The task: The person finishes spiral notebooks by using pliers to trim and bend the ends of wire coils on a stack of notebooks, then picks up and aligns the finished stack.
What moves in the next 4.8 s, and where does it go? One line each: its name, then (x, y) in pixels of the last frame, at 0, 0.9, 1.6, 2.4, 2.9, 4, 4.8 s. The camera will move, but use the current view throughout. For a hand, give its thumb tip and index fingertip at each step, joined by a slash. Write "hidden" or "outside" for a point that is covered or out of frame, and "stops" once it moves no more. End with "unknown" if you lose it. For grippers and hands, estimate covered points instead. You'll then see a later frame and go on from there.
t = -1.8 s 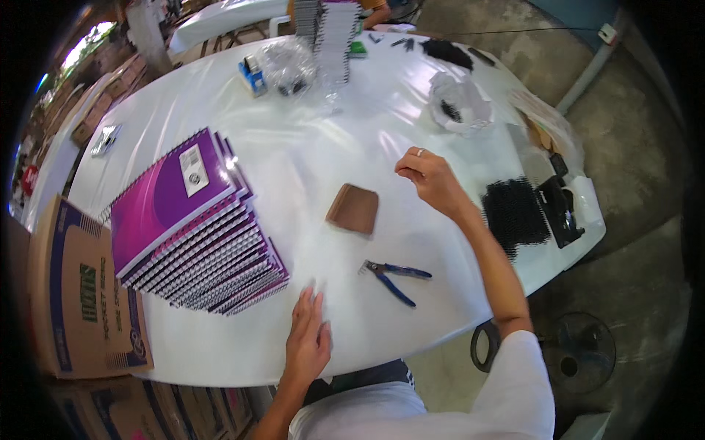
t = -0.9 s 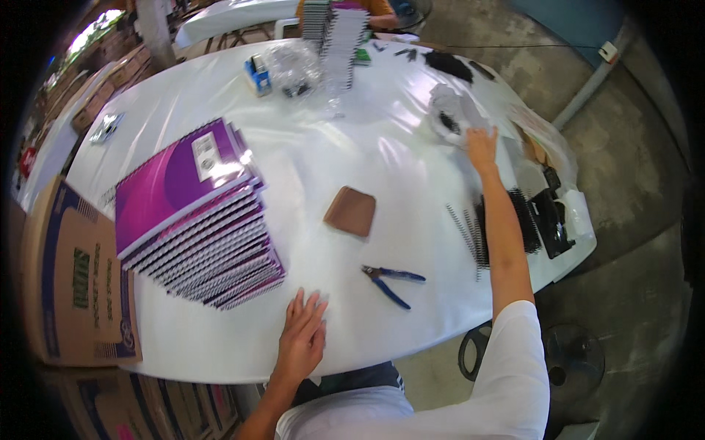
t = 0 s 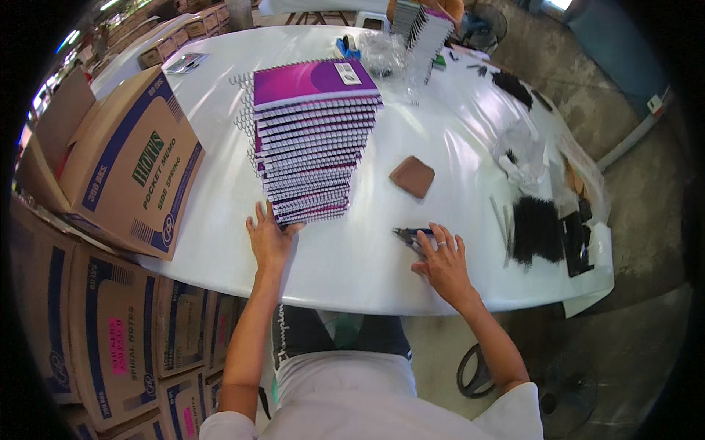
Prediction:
stack of purple spiral notebooks: (312, 141) (333, 130) stops
blue-handled pliers: (413, 238) (354, 228) (324, 273) (315, 219) (321, 219) (323, 213) (332, 213)
left hand: (299, 227)/(267, 197) (303, 209)/(255, 175) (354, 278)/(356, 250) (329, 209)/(273, 178) (327, 207)/(271, 177) (332, 210)/(275, 176) (333, 206)/(273, 174)
right hand: (416, 266)/(423, 233) (386, 246)/(389, 217) (363, 277)/(367, 255) (359, 211)/(338, 205) (355, 224)/(354, 212) (366, 212)/(349, 202) (377, 212)/(355, 197)

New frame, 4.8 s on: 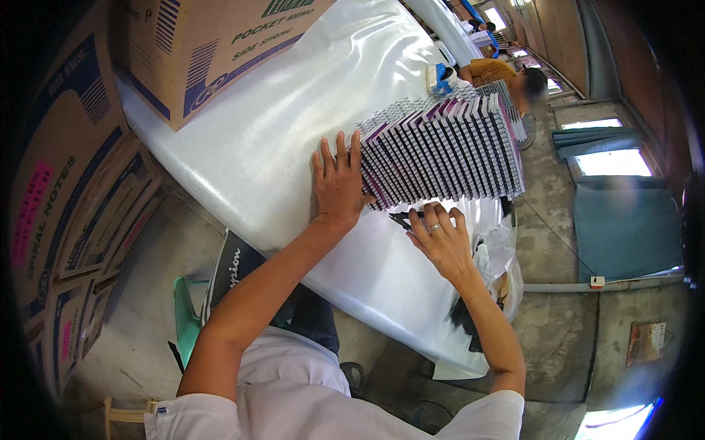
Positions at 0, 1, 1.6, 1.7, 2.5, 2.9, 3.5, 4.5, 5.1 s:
blue-handled pliers: (408, 220) (402, 214) (408, 214) (410, 215) (407, 215) (411, 210) (417, 210) (423, 211) (426, 212)
right hand: (415, 235)/(414, 214) (408, 231)/(409, 212) (425, 230)/(417, 207) (428, 230)/(420, 209) (408, 229)/(422, 215) (424, 229)/(423, 209) (437, 227)/(427, 206) (445, 227)/(433, 210) (446, 225)/(438, 208)

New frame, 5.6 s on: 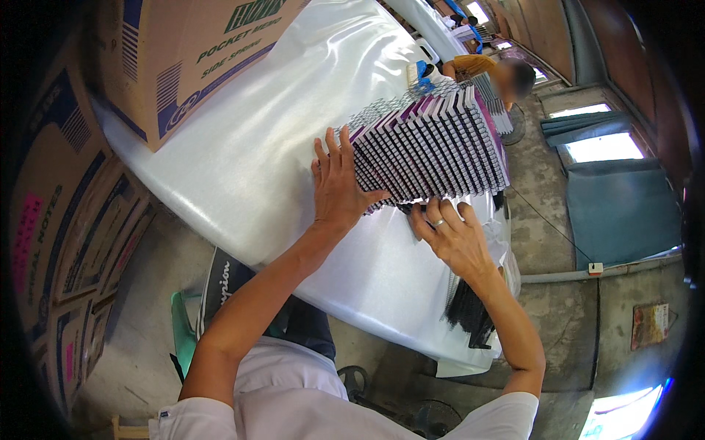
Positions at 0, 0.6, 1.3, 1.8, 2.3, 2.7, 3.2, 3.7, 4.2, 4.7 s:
stack of purple spiral notebooks: (430, 147) (428, 145) (430, 146) (440, 146) (436, 161) stops
blue-handled pliers: (411, 209) (415, 205) (422, 207) (433, 210) (429, 206) (424, 209) (432, 201) (429, 204) (440, 204) (435, 205)
left hand: (385, 198)/(343, 129) (389, 194)/(346, 124) (390, 195)/(351, 125) (439, 167)/(447, 97) (497, 140)/(481, 130) stops
right hand: (430, 228)/(423, 209) (435, 222)/(429, 204) (445, 225)/(433, 205) (452, 227)/(444, 204) (450, 224)/(437, 203) (429, 230)/(445, 211) (453, 225)/(441, 203) (439, 229)/(445, 213) (467, 218)/(452, 199) (447, 225)/(461, 219)

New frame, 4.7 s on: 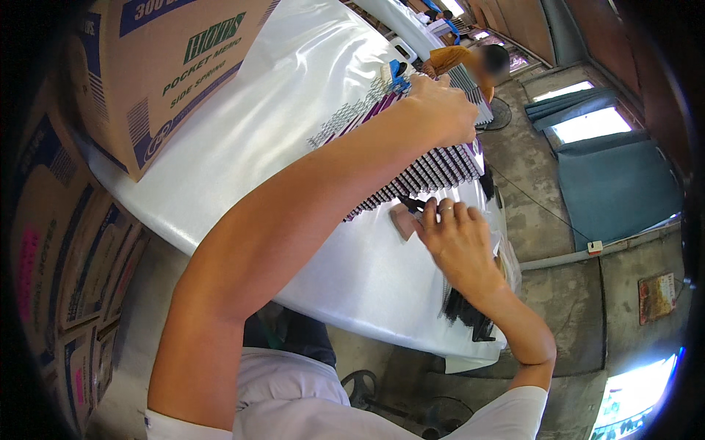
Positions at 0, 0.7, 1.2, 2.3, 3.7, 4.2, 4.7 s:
blue-handled pliers: (414, 205) (421, 205) (437, 200) (440, 202) (449, 202) (464, 195) (478, 198)
right hand: (428, 224)/(442, 216) (432, 226)/(440, 212) (464, 211)/(444, 194) (455, 219)/(456, 191) (460, 228)/(470, 200) (490, 207)/(478, 189) (493, 216)/(491, 186)

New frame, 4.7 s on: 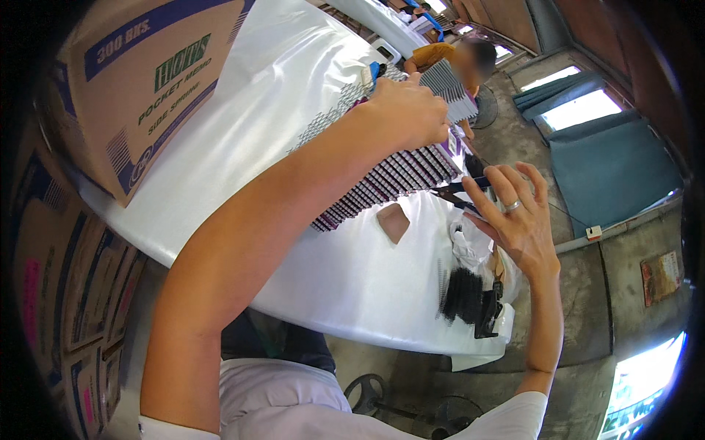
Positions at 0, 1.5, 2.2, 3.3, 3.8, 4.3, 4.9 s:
stack of purple spiral notebooks: (383, 168) (383, 168) (386, 168) (387, 163) (381, 160) (398, 155) (354, 154)
blue-handled pliers: (456, 194) (463, 189) (471, 190) (481, 180) (459, 224) (407, 273) (407, 273)
left hand: (437, 128)/(433, 111) (435, 130)/(433, 111) (437, 127)/(430, 109) (437, 125)/(435, 112) (431, 118)/(424, 107) (334, 90)/(295, 56) (284, 166)/(298, 182)
right hand: (474, 211)/(468, 181) (484, 206)/(473, 178) (479, 210)/(483, 173) (504, 192)/(487, 171) (454, 241)/(466, 222) (400, 214)/(392, 201) (340, 175)/(321, 170)

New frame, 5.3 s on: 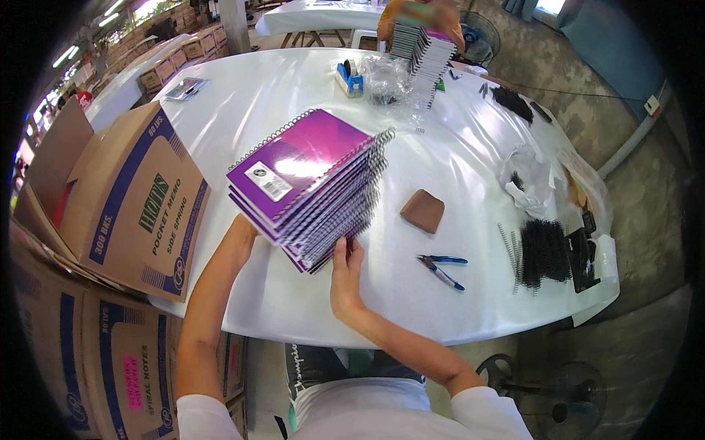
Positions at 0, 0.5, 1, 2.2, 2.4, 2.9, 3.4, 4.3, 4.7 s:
stack of purple spiral notebooks: (308, 192) (292, 201) (304, 204) (339, 210) (351, 210) (343, 212) (337, 217) (329, 212) (333, 211)
blue-handled pliers: (439, 267) (439, 267) (422, 267) (427, 254) (405, 257) (402, 220) (391, 224) (386, 230) (391, 248)
left hand: (286, 194)/(296, 195) (230, 177)/(246, 165) (183, 150)/(190, 120) (379, 187)/(382, 156) (381, 174)/(416, 166) (368, 166)/(429, 171) (368, 173)/(428, 172) (362, 171)/(424, 168) (362, 177)/(424, 177)
right hand: (343, 239)/(351, 238) (370, 281)/(383, 255) (415, 275)/(428, 264) (410, 238)/(366, 261) (388, 221)/(325, 254) (378, 190)/(329, 234) (378, 199)/(321, 238) (376, 200)/(316, 238) (382, 211)/(321, 245)

